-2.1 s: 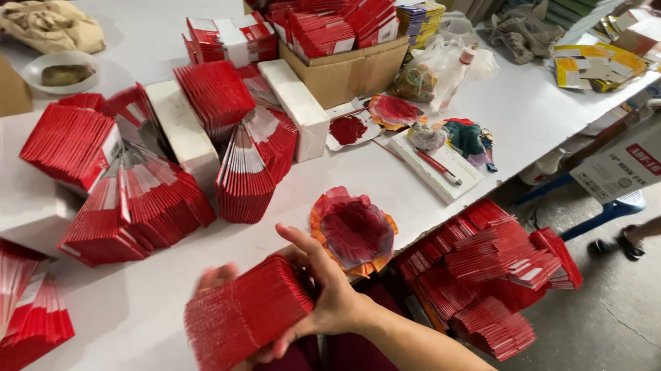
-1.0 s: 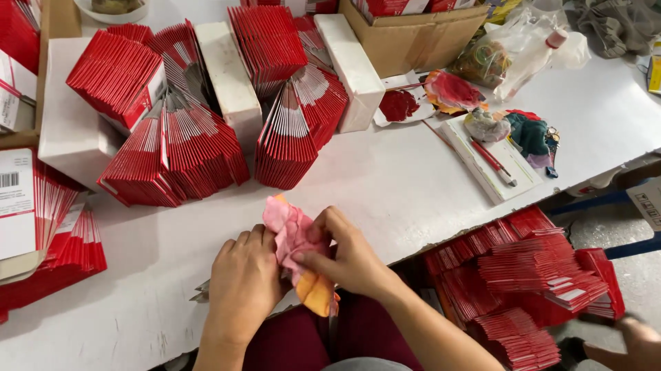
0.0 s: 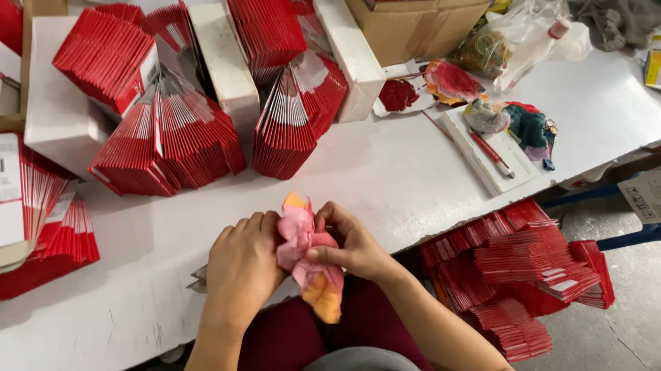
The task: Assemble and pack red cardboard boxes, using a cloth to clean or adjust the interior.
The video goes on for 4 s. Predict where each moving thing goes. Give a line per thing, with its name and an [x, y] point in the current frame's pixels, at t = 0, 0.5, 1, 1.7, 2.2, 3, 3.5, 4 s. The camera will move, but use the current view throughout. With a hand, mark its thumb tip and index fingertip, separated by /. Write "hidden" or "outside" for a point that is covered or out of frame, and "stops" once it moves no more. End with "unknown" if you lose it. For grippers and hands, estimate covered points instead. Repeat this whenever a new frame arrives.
stack of flat red cartons: [268, 258] [273, 257] [277, 259] [282, 255] [283, 254] [288, 248] stops
red-stained pink and orange cloth: [309, 256] [312, 247] [311, 240] [308, 232] [308, 229] [319, 235] [325, 241] [345, 205]
left hand: [288, 249]/[274, 231] [286, 246]/[275, 231] [283, 254]/[274, 233] [303, 273]/[278, 229] [302, 271]/[277, 235] [298, 274]/[278, 227] [298, 279]/[276, 227] [302, 278]/[272, 221]
right hand: [316, 253]/[320, 229] [310, 236]/[322, 221] [304, 226]/[320, 214] [299, 217]/[311, 206] [302, 210]/[310, 202] [316, 216]/[324, 207] [325, 228]/[328, 217] [360, 190]/[345, 186]

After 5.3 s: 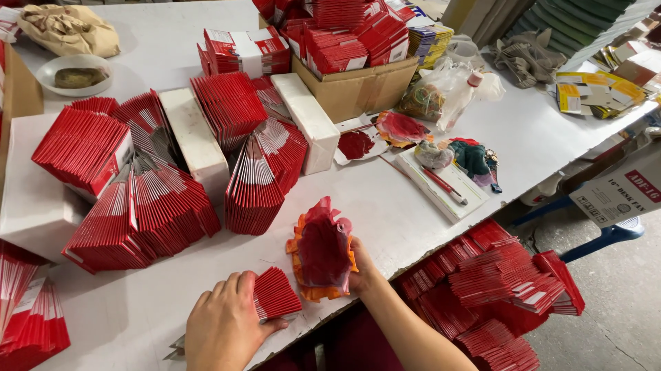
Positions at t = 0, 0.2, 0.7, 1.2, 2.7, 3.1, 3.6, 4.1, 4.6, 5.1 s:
red-stained pink and orange cloth: [321, 250] [321, 251] [321, 250] [323, 250] [391, 218] [347, 238] stops
right hand: [338, 237]/[321, 235] [336, 236]/[319, 234] [338, 235]/[320, 234] [339, 234]/[322, 234] [424, 193]/[388, 183] [366, 227]/[351, 222] stops

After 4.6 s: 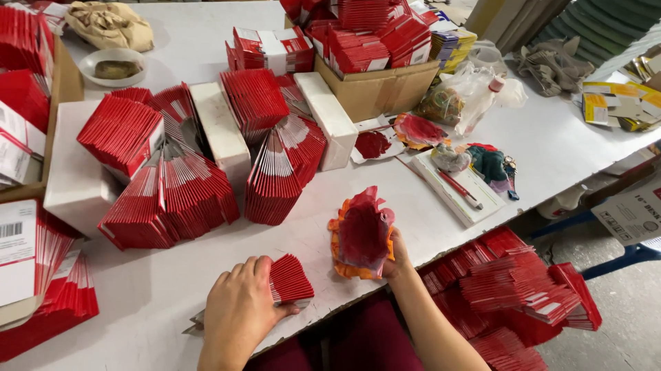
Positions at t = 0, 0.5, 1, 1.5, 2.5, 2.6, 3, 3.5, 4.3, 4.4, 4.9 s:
red-stained pink and orange cloth: [362, 234] [361, 235] [353, 238] [293, 265] [308, 281] [312, 279] [338, 253] [337, 253] [340, 250] [341, 249] [350, 254]
left hand: [298, 314]/[266, 271] [298, 316]/[266, 274] [298, 313]/[269, 268] [295, 310]/[271, 269] [288, 303]/[270, 279] [293, 310]/[271, 277] [296, 315]/[268, 278] [296, 317]/[267, 280] [296, 315]/[271, 278] [293, 308]/[270, 266] [291, 306]/[269, 265]
right hand: [377, 222]/[364, 219] [378, 222]/[365, 219] [367, 224]/[349, 218] [288, 252]/[292, 245] [310, 276]/[318, 262] [314, 276]/[321, 261] [355, 245]/[333, 236] [351, 240]/[330, 235] [351, 240]/[333, 235] [356, 241]/[337, 235] [365, 247]/[350, 242]

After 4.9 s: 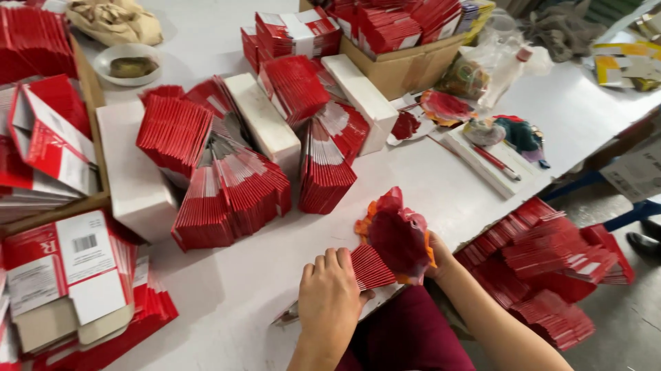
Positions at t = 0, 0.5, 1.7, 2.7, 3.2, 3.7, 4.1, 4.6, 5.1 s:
stack of flat red cartons: [366, 270] [364, 271] [362, 271] [372, 267] [384, 296] [391, 291] [374, 306] [367, 323] [327, 303]
red-stained pink and orange cloth: [397, 236] [393, 243] [396, 239] [433, 234] [407, 259] [403, 237] [407, 258] [403, 267] [398, 281]
left hand: [369, 293]/[344, 255] [376, 296]/[352, 249] [373, 298]/[351, 253] [365, 277]/[349, 249] [388, 291]/[372, 269] [395, 298]/[373, 269] [387, 294]/[356, 271] [380, 311]/[353, 293] [351, 290]/[316, 272]
right hand: [411, 228]/[395, 224] [409, 231]/[389, 220] [395, 221]/[396, 219] [439, 224]/[434, 210] [415, 270]/[423, 260] [405, 234]/[411, 226] [423, 273]/[424, 265] [407, 279]/[408, 266] [410, 290]/[411, 280]

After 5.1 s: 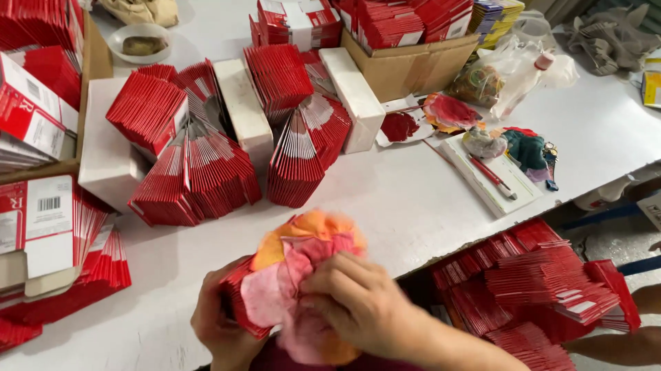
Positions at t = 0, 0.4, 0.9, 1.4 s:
stack of flat red cartons: [246, 296] [252, 278] [266, 270] [297, 267]
red-stained pink and orange cloth: [305, 283] [370, 250] [382, 242] [331, 261]
left hand: [276, 287]/[240, 264] [263, 300]/[215, 274] [275, 293]/[233, 259] [296, 293]/[285, 256]
right hand: [318, 296]/[315, 285] [370, 230]/[370, 225] [395, 213]/[389, 215] [340, 263]/[330, 248]

